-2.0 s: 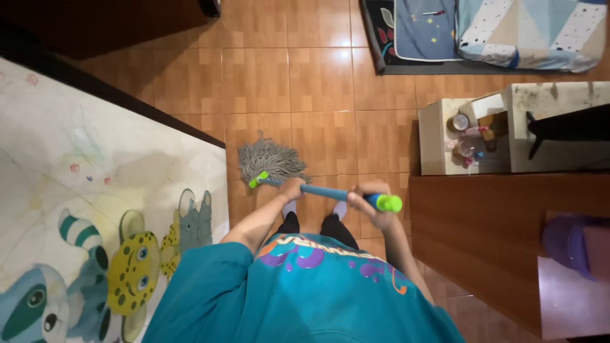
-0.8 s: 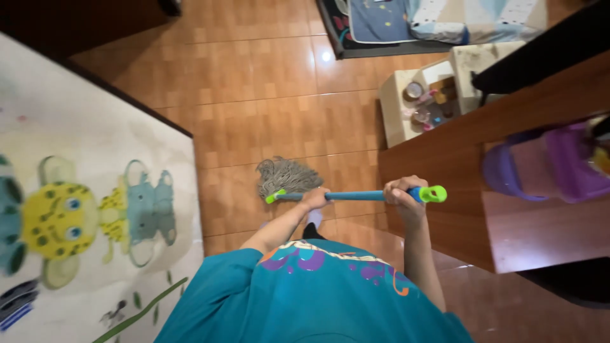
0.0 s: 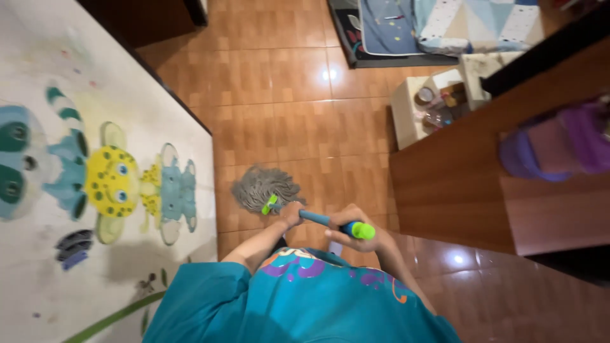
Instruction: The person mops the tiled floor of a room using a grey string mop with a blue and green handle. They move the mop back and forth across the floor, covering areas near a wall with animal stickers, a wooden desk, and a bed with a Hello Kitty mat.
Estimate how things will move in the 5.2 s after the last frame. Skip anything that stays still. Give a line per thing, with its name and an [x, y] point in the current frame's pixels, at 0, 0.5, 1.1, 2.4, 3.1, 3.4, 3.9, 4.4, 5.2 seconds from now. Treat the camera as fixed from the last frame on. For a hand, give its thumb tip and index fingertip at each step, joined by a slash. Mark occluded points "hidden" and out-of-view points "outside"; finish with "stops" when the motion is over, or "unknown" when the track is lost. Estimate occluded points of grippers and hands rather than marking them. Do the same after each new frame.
grey string mop with blue and green handle: [306, 214] [383, 246] [350, 263] outside outside outside outside outside outside
left hand: [301, 220]/[303, 216] [373, 240]/[374, 233] [344, 255]/[343, 250] [408, 332]/[406, 326] outside outside outside outside outside
right hand: [323, 234]/[343, 241] [414, 304]/[435, 311] [427, 301]/[432, 302] outside outside outside outside outside outside

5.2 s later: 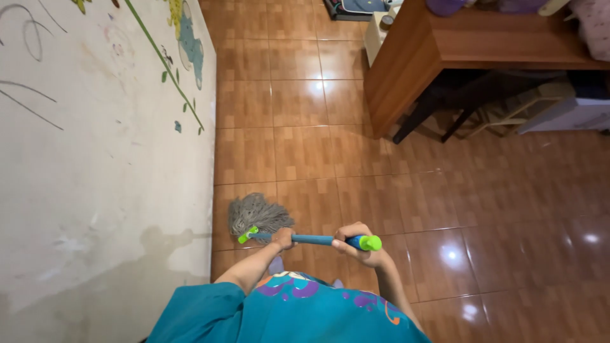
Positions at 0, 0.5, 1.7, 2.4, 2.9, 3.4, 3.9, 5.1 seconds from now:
grey string mop with blue and green handle: [297, 238] [385, 271] [301, 342] outside outside outside outside outside
left hand: [299, 244]/[295, 242] [374, 270]/[371, 264] [302, 326]/[297, 321] outside outside outside outside outside
right hand: [331, 242]/[344, 254] [435, 306]/[449, 322] outside outside outside outside outside outside

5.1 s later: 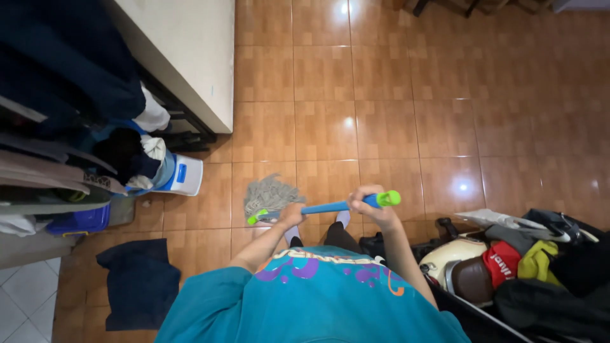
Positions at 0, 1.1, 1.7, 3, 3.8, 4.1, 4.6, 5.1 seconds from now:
grey string mop with blue and green handle: [307, 211] [415, 210] [357, 159] [371, 85] [365, 33] [313, 14] outside outside
left hand: [309, 216]/[306, 214] [401, 214]/[400, 209] [354, 171]/[354, 165] [363, 118]/[364, 110] [357, 73]/[356, 71] [310, 59]/[308, 55] [305, 45]/[303, 40] [377, 16]/[376, 9]
right hand: [351, 204]/[356, 213] [462, 236]/[471, 251] [369, 155]/[383, 166] [414, 27]/[423, 43] outside outside outside outside

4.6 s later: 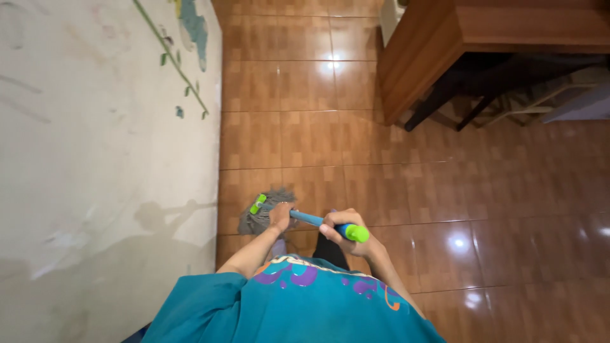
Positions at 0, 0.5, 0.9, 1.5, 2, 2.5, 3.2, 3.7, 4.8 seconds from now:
grey string mop with blue and green handle: [295, 214] [377, 171] [378, 147] [302, 119] [289, 105] [353, 79] [350, 37] [285, 32] outside
left hand: [296, 219]/[293, 213] [374, 181]/[372, 173] [371, 165]/[370, 163] [302, 141]/[302, 138] [294, 137]/[291, 133] [347, 116]/[347, 112] [348, 75]/[347, 74] [284, 70]/[284, 69] [351, 18]/[349, 16]
right hand: [320, 227]/[331, 240] [404, 170]/[415, 185] [412, 141]/[425, 152] [340, 84]/[345, 97] [310, 49]/[319, 63] [382, 24]/[391, 38] outside outside outside

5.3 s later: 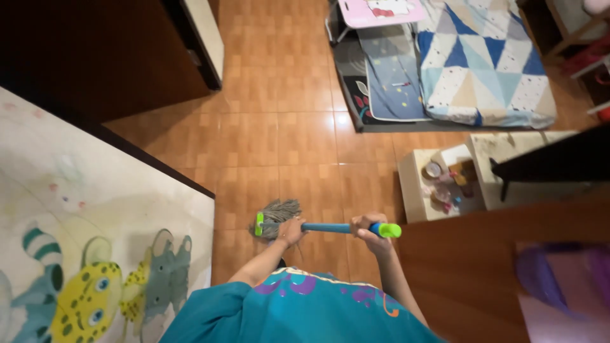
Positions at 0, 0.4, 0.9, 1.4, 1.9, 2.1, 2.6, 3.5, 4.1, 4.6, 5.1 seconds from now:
grey string mop with blue and green handle: [307, 227] [287, 209] [336, 177] [367, 148] [301, 121] [275, 117] [284, 97] [330, 49] [268, 30] [292, 10] outside
left hand: [310, 231]/[306, 227] [292, 220]/[290, 216] [331, 196]/[333, 188] [370, 166]/[364, 166] [302, 148]/[302, 145] [280, 146]/[278, 140] [287, 130]/[287, 126] [330, 89]/[330, 87] [268, 64]/[268, 68] [295, 56]/[297, 52] [345, 27]/[341, 29]
right hand: [359, 232]/[367, 240] [310, 199]/[321, 206] [371, 145]/[385, 160] [382, 141]/[395, 140] [315, 88]/[329, 96] [287, 76]/[302, 85] [299, 50]/[308, 61] outside outside outside outside

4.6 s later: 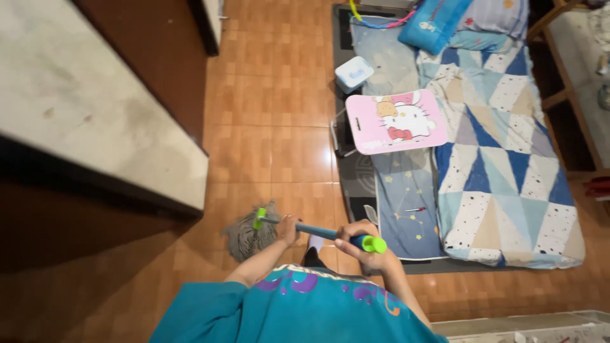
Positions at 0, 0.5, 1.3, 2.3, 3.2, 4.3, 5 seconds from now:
grey string mop with blue and green handle: [301, 228] [367, 198] [292, 151] [332, 90] [297, 60] [309, 7] outside
left hand: [300, 228]/[303, 221] [366, 205]/[360, 204] [288, 169]/[291, 168] [337, 124]/[340, 120] [296, 93]/[294, 94] [313, 50]/[311, 51] [317, 33]/[318, 35]
right hand: [333, 242]/[349, 253] [382, 225]/[394, 225] [336, 143]/[342, 148] [340, 33]/[352, 47] [330, 12]/[335, 28] outside outside

